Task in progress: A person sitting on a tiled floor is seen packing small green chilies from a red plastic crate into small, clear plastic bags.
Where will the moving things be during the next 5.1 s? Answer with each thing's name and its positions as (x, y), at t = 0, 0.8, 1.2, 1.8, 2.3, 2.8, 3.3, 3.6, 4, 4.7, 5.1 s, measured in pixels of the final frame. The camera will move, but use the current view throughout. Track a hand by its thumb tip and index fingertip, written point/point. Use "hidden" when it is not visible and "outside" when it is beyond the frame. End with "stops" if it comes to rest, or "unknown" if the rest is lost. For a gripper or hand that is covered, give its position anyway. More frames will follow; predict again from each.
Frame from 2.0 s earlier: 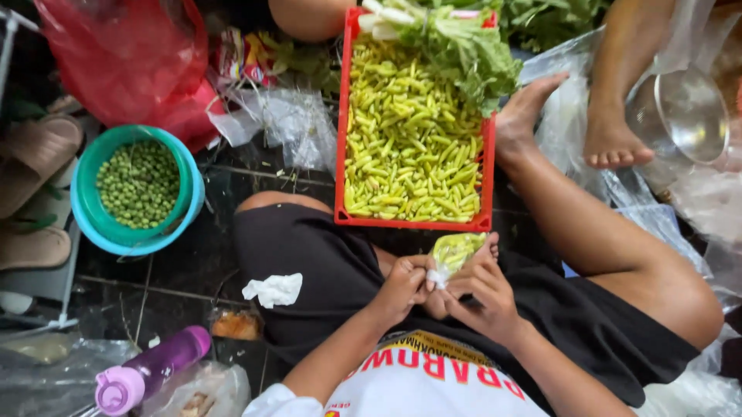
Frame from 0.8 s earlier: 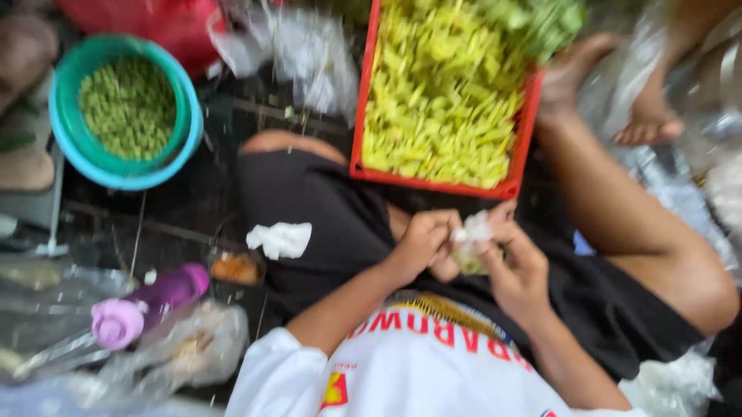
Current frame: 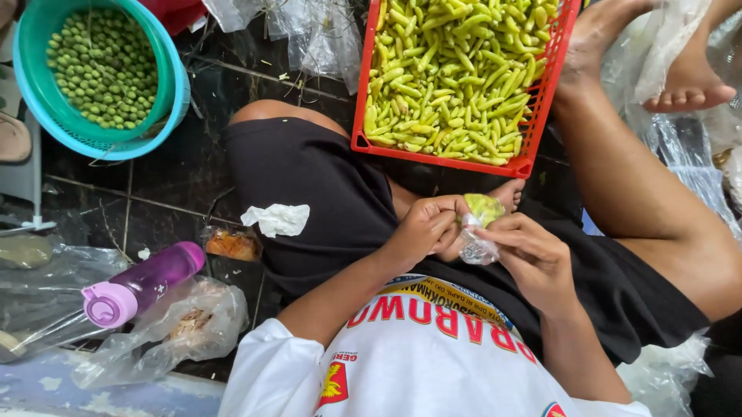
small clear bag of green chilies: (480, 219) (476, 197) (474, 197) (462, 201) (486, 196) (473, 195) (468, 202) (486, 216) (476, 209) (489, 222) (490, 217)
left hand: (454, 217)/(466, 223) (450, 213)/(461, 223) (453, 212)/(459, 224) (452, 221)/(464, 239) (475, 240)/(485, 229) (473, 234)/(476, 236) (479, 244)/(493, 248) (480, 257)/(492, 259) (474, 249)/(478, 249) (483, 271)/(485, 261) (480, 270)/(489, 265)
right hand: (491, 245)/(483, 236) (488, 217)/(497, 214) (468, 234)/(475, 224) (470, 231)/(473, 218) (490, 218)/(499, 215) (482, 239)/(484, 233) (489, 238)/(493, 231) (492, 242)/(495, 234) (493, 244)/(493, 236) (507, 274)/(504, 263) (491, 275)/(506, 265)

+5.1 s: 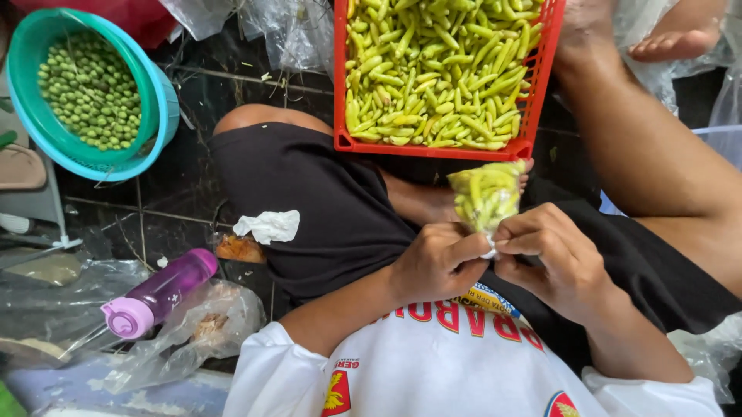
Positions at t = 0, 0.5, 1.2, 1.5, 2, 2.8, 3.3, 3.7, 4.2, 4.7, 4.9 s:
small clear bag of green chilies: (486, 198) (493, 208) (496, 208) (492, 209) (471, 193) (464, 171) (477, 167) (479, 163) (475, 161) (477, 161) (495, 159)
left hand: (481, 254)/(488, 250) (487, 258)/(488, 256) (496, 269)/(489, 268) (494, 256)/(487, 267) (477, 238)/(475, 240) (455, 202)/(473, 191) (466, 201)/(474, 204) (464, 203)/(484, 189) (461, 206)/(482, 188) (458, 210)/(485, 186) (445, 204)/(466, 167)
right hand: (492, 260)/(505, 249) (514, 260)/(502, 243) (518, 242)/(517, 242) (511, 247)/(501, 226) (501, 212)/(496, 188) (505, 179)/(514, 171) (494, 199)/(505, 165) (487, 200)/(496, 172) (485, 195)/(492, 181) (493, 188)/(499, 180) (529, 171)/(531, 163)

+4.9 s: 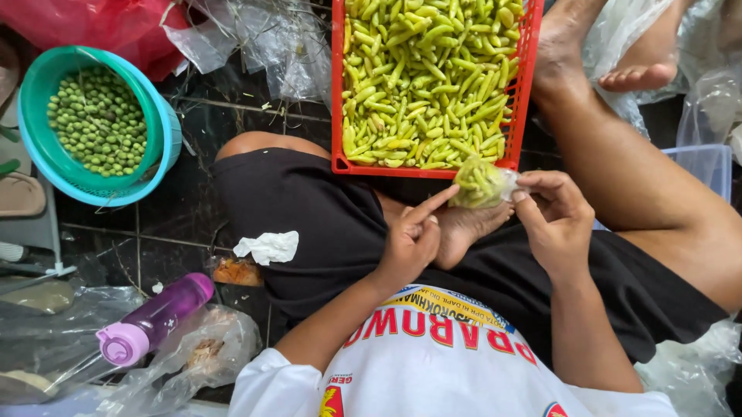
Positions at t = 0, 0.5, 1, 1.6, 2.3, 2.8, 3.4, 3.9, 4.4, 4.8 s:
small clear bag of green chilies: (482, 185) (476, 210) (488, 225) (485, 226) (482, 233) (556, 136) outside outside stops
empty narrow clear plastic bag: hidden hidden hidden hidden hidden hidden hidden hidden (594, 93) (465, 156)
left hand: (436, 226)/(456, 192) (462, 237)/(468, 220) (482, 251)/(473, 251) (478, 245)/(466, 249) (482, 251)/(470, 253) (457, 238)/(453, 173) (436, 222)/(453, 219) (430, 217)/(444, 217) (435, 231)/(452, 222) (429, 236)/(431, 227)
right hand: (513, 197)/(515, 189) (459, 239)/(467, 221) (481, 255)/(485, 254) (486, 251)/(487, 246) (489, 252)/(494, 243) (639, 164)/(660, 146) outside outside (612, 132)/(624, 108) (458, 222)/(439, 226)

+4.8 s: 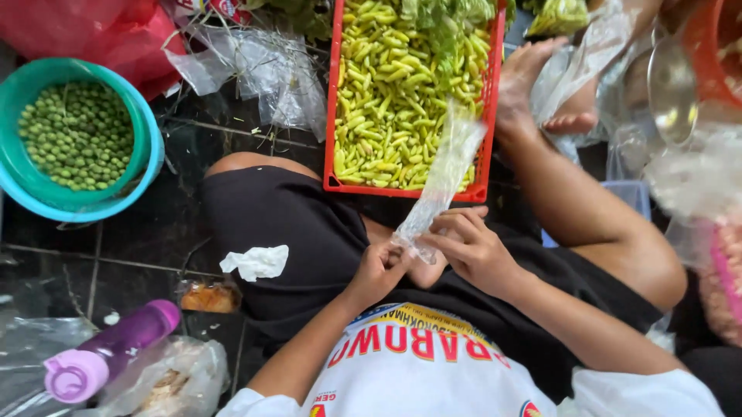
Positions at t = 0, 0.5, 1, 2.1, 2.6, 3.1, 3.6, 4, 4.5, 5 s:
empty narrow clear plastic bag: (442, 180) (463, 194) (441, 216) (420, 243) (427, 243) (417, 244) (416, 251) (411, 253) (413, 244) (415, 247)
left hand: (411, 256)/(413, 248) (401, 258)/(406, 262) (386, 253)/(391, 245) (356, 250)/(366, 231) (364, 242)/(371, 227) (356, 241)/(363, 225) (352, 246)/(356, 234) (347, 247)/(354, 229) (351, 239)/(357, 222) (354, 243)/(359, 231)
right hand: (439, 235)/(422, 239) (442, 258)/(425, 258) (464, 246)/(453, 231) (523, 42)/(528, 38) (550, 28)/(541, 35) (592, 2)/outside (487, 44)/(498, 34) (501, 44)/(502, 45) (529, 69)/(550, 33) (475, 82)/(470, 76)

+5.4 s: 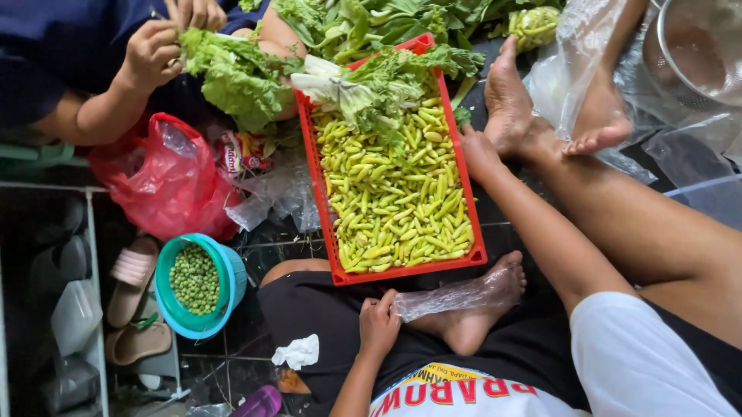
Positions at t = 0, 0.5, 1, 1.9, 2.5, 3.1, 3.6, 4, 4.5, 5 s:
empty narrow clear plastic bag: (454, 297) (459, 296) (460, 299) (467, 295) (465, 303) (483, 294) (488, 287) (486, 285) (483, 284) (490, 290)
left hand: (395, 310)/(398, 298) (399, 307)/(402, 292) (400, 313)/(402, 297) (419, 305)/(421, 302) (432, 305)/(439, 299) (444, 305)/(450, 297) (446, 306)/(448, 304) (444, 306)/(447, 308) (443, 304)/(444, 309) (442, 300)/(445, 301)
right hand: (454, 148)/(451, 141) (464, 171)/(465, 167) (470, 149)/(476, 130) (455, 232)/(442, 224) (473, 247)/(491, 235) (467, 270)/(464, 250) (424, 270)/(425, 266) (426, 260)/(426, 258) (419, 291)/(418, 285) (450, 316)/(448, 301)

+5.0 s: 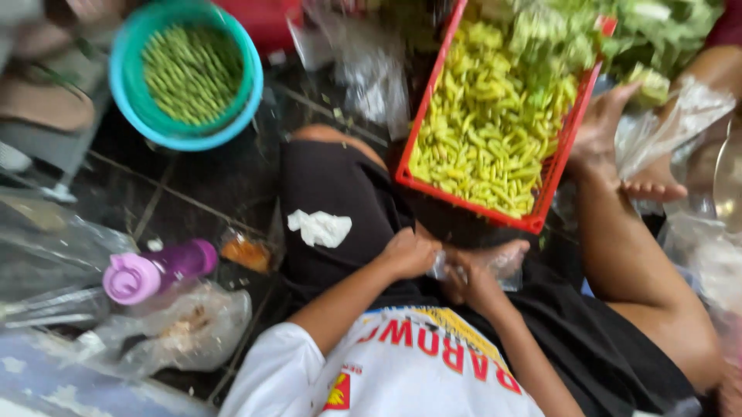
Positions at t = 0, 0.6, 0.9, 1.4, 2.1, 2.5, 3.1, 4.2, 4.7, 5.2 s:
empty narrow clear plastic bag: (482, 266) (466, 280) (444, 260) (433, 232) (455, 228) (476, 248) (452, 240) (454, 231) (445, 227) (452, 224)
left hand: (436, 252)/(431, 255) (423, 250)/(433, 245) (419, 246)/(430, 247) (410, 215)/(427, 209) (437, 224)/(450, 223) (440, 252)/(448, 261) (442, 263)/(443, 274) (428, 268)/(432, 270) (432, 262)/(428, 264) (437, 247)/(432, 236)
right hand: (445, 269)/(447, 256) (443, 288)/(439, 281) (464, 230)/(463, 217) (453, 218)/(454, 206) (462, 236)/(464, 217) (483, 247)/(489, 250) (452, 238)/(453, 223) (438, 256)/(443, 249) (447, 248)/(452, 236) (465, 265)/(469, 238)

